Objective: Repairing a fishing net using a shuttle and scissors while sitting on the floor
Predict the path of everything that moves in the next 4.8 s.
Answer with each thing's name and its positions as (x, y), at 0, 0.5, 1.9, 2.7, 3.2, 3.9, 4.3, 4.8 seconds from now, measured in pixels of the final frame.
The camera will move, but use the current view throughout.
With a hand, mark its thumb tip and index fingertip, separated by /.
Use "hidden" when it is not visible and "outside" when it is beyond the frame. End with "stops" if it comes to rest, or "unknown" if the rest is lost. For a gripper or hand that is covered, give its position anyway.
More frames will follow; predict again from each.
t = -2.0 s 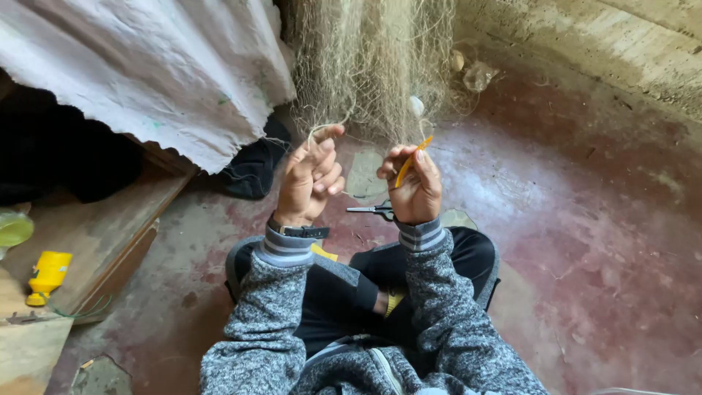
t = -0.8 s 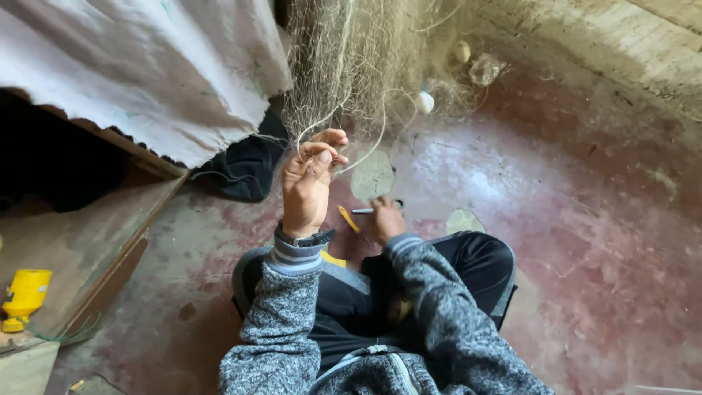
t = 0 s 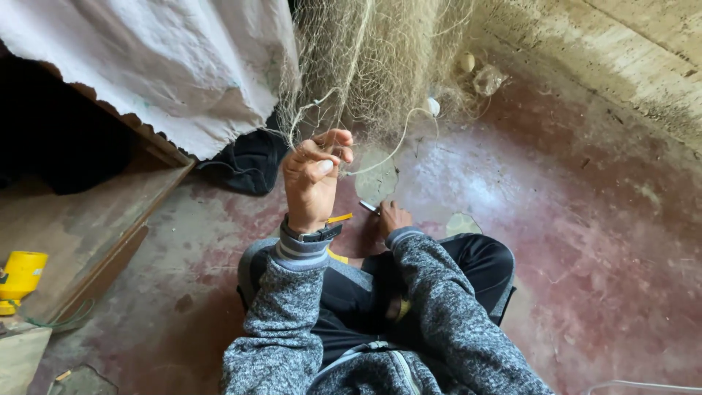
black-handled scissors: (375, 210) (383, 207) (383, 139) (368, 140) (381, 146) (386, 175) (392, 180) (395, 175)
pale fishing net: (367, 71) (363, 70) (346, 67) stops
right hand: (379, 217)/(385, 211) (382, 224)/(387, 212) (403, 146)/(391, 130) (391, 145)/(377, 134) (398, 156)/(384, 136) (403, 210)/(382, 178) (414, 215)/(390, 181) (412, 211)/(391, 179)

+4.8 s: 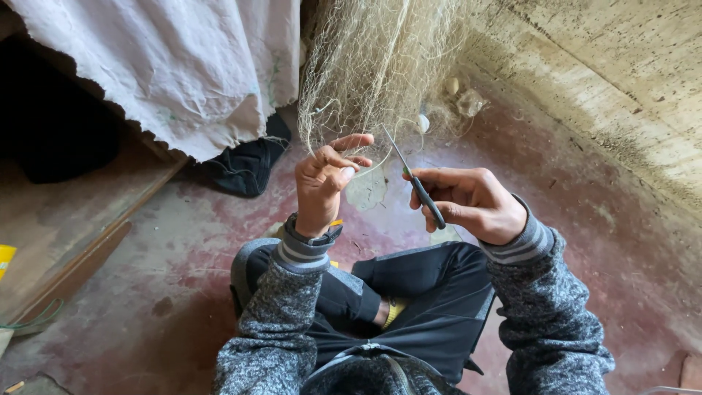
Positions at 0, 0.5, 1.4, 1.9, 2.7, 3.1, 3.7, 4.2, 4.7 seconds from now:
black-handled scissors: (412, 180) (413, 176) (415, 185) (414, 185) (411, 184) (414, 184) (420, 208) (415, 196) (414, 195)
right hand: (429, 214)/(407, 184) (423, 207)/(406, 178) (416, 209)/(404, 174) (412, 218)/(407, 175) (407, 218)/(406, 173) (411, 217)/(409, 174) (421, 240)/(415, 192) (416, 229)/(408, 186) (424, 229)/(413, 188)

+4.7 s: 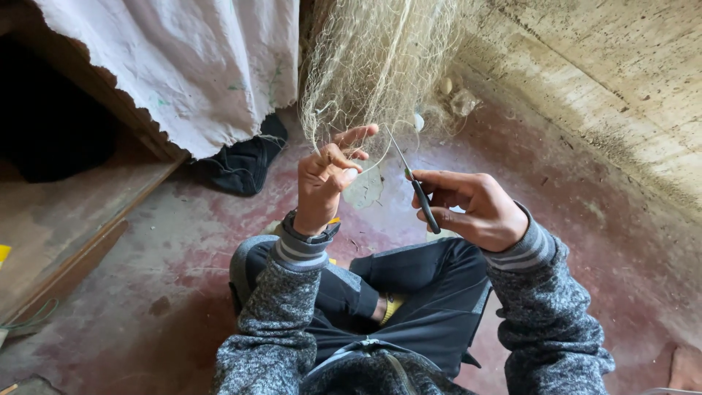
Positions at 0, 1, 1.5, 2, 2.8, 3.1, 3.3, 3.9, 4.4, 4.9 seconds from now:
orange netting shuttle: (332, 222) (332, 222) (332, 222) (332, 222) (326, 209) (349, 186) (382, 154) (410, 108) (396, 114) (419, 98)
black-handled scissors: (414, 182) (411, 178) (418, 194) (417, 210) (386, 217) stops
left hand: (356, 172)/(356, 175) (356, 172)/(357, 177) (355, 169)/(354, 176) (333, 144)/(336, 145) (326, 134)/(331, 134) (320, 137)/(326, 141) (318, 141)/(316, 145) (337, 151)/(339, 146) (345, 157)/(349, 141) (333, 151)/(340, 157)
right hand: (422, 220)/(411, 180) (415, 215)/(407, 173) (426, 230)/(413, 190) (414, 217)/(415, 199) (328, 230)/(328, 223) (333, 232)/(336, 228) (367, 193)/(365, 185) (393, 127)/(390, 116) (392, 123)/(386, 114) (418, 104)/(417, 101)

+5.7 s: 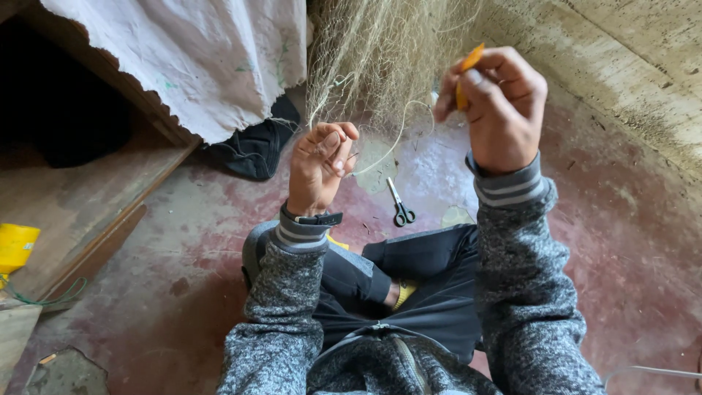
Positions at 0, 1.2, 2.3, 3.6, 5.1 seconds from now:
orange netting shuttle: (465, 74) (385, 94) (391, 179) (500, 161) (558, 166)
pale fishing net: (382, 64) (388, 59) (396, 70) (423, 72) (451, 78)
left hand: (336, 137)/(342, 140) (341, 142)/(346, 144) (361, 145)/(360, 152) (387, 130)/(390, 131) (411, 143)/(415, 148)
right hand: (466, 75)/(461, 74) (382, 98)/(379, 92) (371, 184)/(364, 182) (422, 160)/(418, 154) (432, 131)/(430, 125)

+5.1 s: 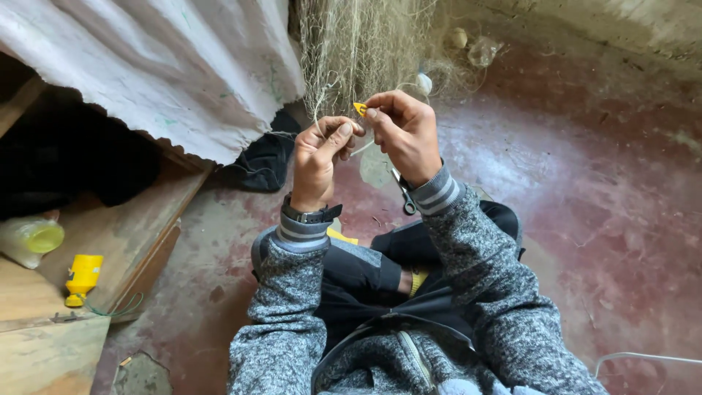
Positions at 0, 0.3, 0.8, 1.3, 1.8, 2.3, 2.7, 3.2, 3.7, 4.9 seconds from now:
orange netting shuttle: (364, 111) (373, 109) (369, 151) (435, 115) (382, 83) (396, 99) (430, 77) (401, 82) (372, 76) (404, 66)
pale fishing net: (367, 57) (368, 59) (373, 60) (372, 61) (359, 48) (349, 65) (375, 42) (363, 45) (324, 36) (352, 19)
left hand: (348, 126)/(354, 129) (343, 125)/(349, 130) (356, 122)/(362, 127) (351, 122)/(357, 124) (326, 129)/(330, 128) (304, 128)/(310, 130) (341, 114)/(345, 124) (337, 114)/(342, 119) (302, 107)/(307, 108) (323, 73)/(319, 72)
right hand: (367, 110)/(364, 106) (377, 108)/(374, 102) (363, 148)/(359, 142) (450, 101)/(436, 96) (343, 81)/(335, 88) (369, 80)/(362, 92) (399, 95)/(377, 67) (358, 82)/(350, 78) (326, 79)/(326, 78) (364, 62)/(365, 64)

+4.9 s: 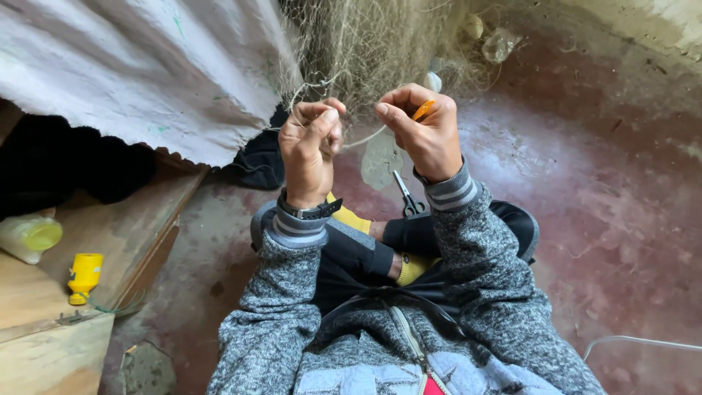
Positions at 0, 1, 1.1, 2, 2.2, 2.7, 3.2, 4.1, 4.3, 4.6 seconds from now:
orange netting shuttle: (421, 111) (393, 159) (381, 164) (399, 152) (397, 155) (377, 174) (378, 173) (438, 162) (427, 168) (411, 175)
pale fishing net: (367, 55) (364, 62) (364, 62) (364, 64) (363, 64) (372, 59) (373, 63) (377, 69) (371, 69) (364, 76)
left hand: (333, 111)/(328, 110) (343, 128)/(335, 133) (346, 127)/(337, 134) (346, 127)/(339, 132) (348, 128)/(342, 135) (368, 112)/(343, 119) (348, 119)/(338, 96) (351, 116)/(355, 112) (349, 117)/(350, 111) (347, 118)/(346, 113)
right hand: (378, 104)/(379, 105) (359, 133)/(366, 120) (351, 134)/(359, 119) (370, 122)/(368, 122) (369, 121)/(369, 120) (376, 128)/(371, 122) (373, 129)/(365, 127) (407, 126)/(412, 101) (380, 136)/(379, 125) (368, 148)/(361, 146)

